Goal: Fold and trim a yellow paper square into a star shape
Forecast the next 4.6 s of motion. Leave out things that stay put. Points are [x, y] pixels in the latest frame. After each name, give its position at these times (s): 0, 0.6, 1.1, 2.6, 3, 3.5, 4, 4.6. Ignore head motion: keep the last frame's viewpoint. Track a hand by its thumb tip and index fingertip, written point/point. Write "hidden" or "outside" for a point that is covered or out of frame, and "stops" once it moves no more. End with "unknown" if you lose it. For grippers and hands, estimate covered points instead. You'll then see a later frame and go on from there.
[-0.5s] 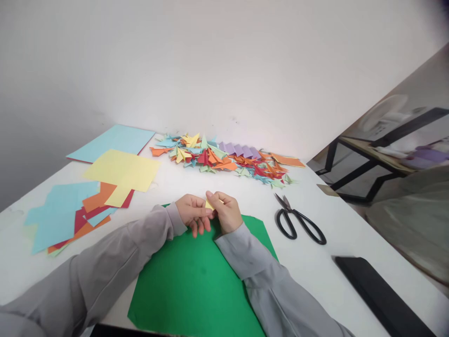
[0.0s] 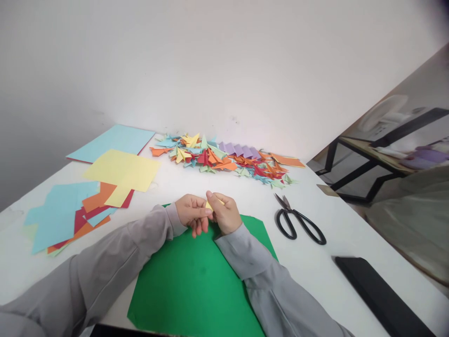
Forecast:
small folded yellow paper: [210, 203] [209, 198] [212, 198] [210, 196] [211, 196] [203, 199] [205, 190] [206, 190]
left hand: [216, 211]/[211, 217] [214, 206]/[209, 212] [218, 206]/[212, 213] [206, 191]/[204, 193] [207, 195]/[205, 193] [198, 192]/[201, 191] [203, 196]/[199, 184] [204, 194]/[202, 188]
right hand: [208, 191]/[210, 211] [216, 188]/[213, 211] [217, 187]/[216, 199] [211, 188]/[213, 201] [212, 188]/[213, 200] [207, 192]/[205, 196] [202, 196]/[208, 189] [204, 196]/[208, 187]

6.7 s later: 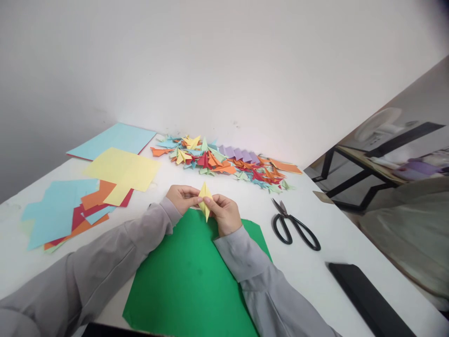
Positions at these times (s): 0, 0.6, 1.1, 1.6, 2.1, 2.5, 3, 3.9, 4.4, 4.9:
small folded yellow paper: [205, 200] [204, 201] [203, 201] [199, 206] [198, 208] [197, 206] [205, 200] [205, 209] stops
left hand: [207, 200]/[204, 195] [207, 200]/[204, 195] [206, 199]/[202, 196] [204, 193]/[202, 193] [201, 189]/[200, 194] [198, 183]/[198, 193] [207, 196]/[203, 196] [210, 212]/[205, 211] [210, 204]/[206, 208] [210, 205]/[210, 208]
right hand: [204, 197]/[208, 205] [207, 195]/[209, 204] [204, 198]/[210, 207] [198, 203]/[204, 209] [197, 204]/[199, 207] [197, 203]/[201, 209] [206, 195]/[208, 201] [205, 196]/[204, 200] [208, 196]/[207, 201] [208, 196]/[208, 200]

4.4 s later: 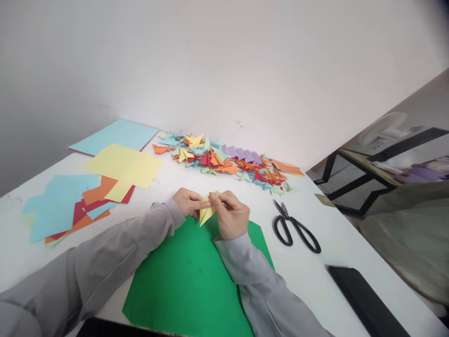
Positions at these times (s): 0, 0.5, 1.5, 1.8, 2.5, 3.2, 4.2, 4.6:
small folded yellow paper: [208, 209] [209, 209] [212, 205] [213, 203] [206, 206] [211, 203] [199, 190] [199, 193]
left hand: [213, 203]/[209, 207] [213, 204]/[213, 207] [216, 209]/[210, 208] [217, 213]/[210, 208] [217, 209]/[213, 211] [215, 225]/[219, 210] [206, 191]/[200, 188] [204, 189]/[199, 186]
right hand: [211, 195]/[210, 200] [211, 195]/[211, 199] [215, 192]/[215, 197] [219, 190]/[216, 194] [209, 196]/[207, 199] [214, 192]/[212, 194] [208, 203]/[203, 196] [208, 204]/[203, 199]

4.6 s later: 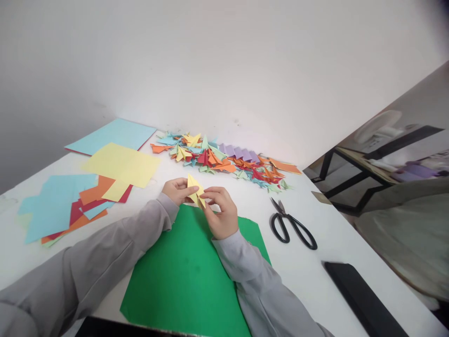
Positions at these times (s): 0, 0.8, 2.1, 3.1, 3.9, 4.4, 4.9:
left hand: [201, 187]/[196, 185] [206, 196]/[201, 189] [206, 199]/[200, 189] [203, 192]/[200, 189] [205, 199]/[198, 190] [205, 199]/[199, 191] [204, 194]/[198, 192]
right hand: [205, 202]/[200, 197] [207, 193]/[209, 197] [204, 194]/[205, 199] [204, 195]/[206, 201] stops

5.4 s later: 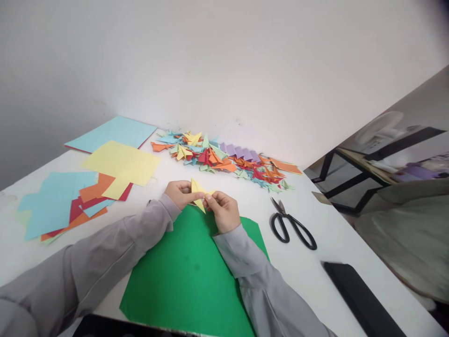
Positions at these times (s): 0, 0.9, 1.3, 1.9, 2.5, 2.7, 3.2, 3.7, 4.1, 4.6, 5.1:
small folded yellow paper: [199, 195] [200, 200] [201, 199] [201, 197] [200, 195] [200, 198] [200, 195] [203, 200] [203, 198] [205, 203] [204, 202]
right hand: [204, 194]/[206, 203] [205, 195]/[206, 206] [209, 192]/[207, 205] [205, 199]/[206, 207] [204, 199]/[208, 209] [205, 197]/[206, 208] [207, 192]/[204, 203] [205, 193]/[205, 197] [205, 194]/[206, 197] [205, 194]/[206, 194] [205, 194]/[208, 194]

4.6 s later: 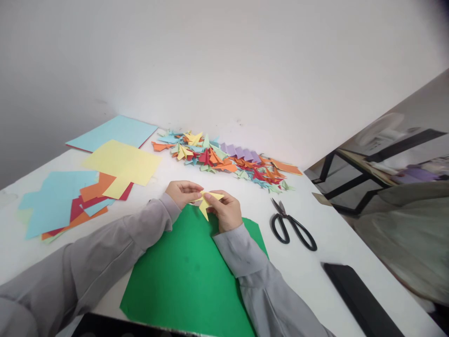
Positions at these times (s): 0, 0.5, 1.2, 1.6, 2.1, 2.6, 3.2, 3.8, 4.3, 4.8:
left hand: [206, 196]/[204, 190] [202, 191]/[199, 190] [205, 202]/[212, 200] [206, 203]/[211, 199] [204, 200]/[207, 198] [204, 199]/[204, 197] [207, 198]/[198, 195] [207, 200]/[197, 195] [207, 196]/[200, 193] [208, 198]/[201, 194]
right hand: [205, 194]/[207, 194] [206, 194]/[209, 194] [210, 195]/[214, 195] [210, 196]/[215, 196] [207, 198]/[209, 196] [204, 200]/[208, 197] [202, 203]/[205, 199] stops

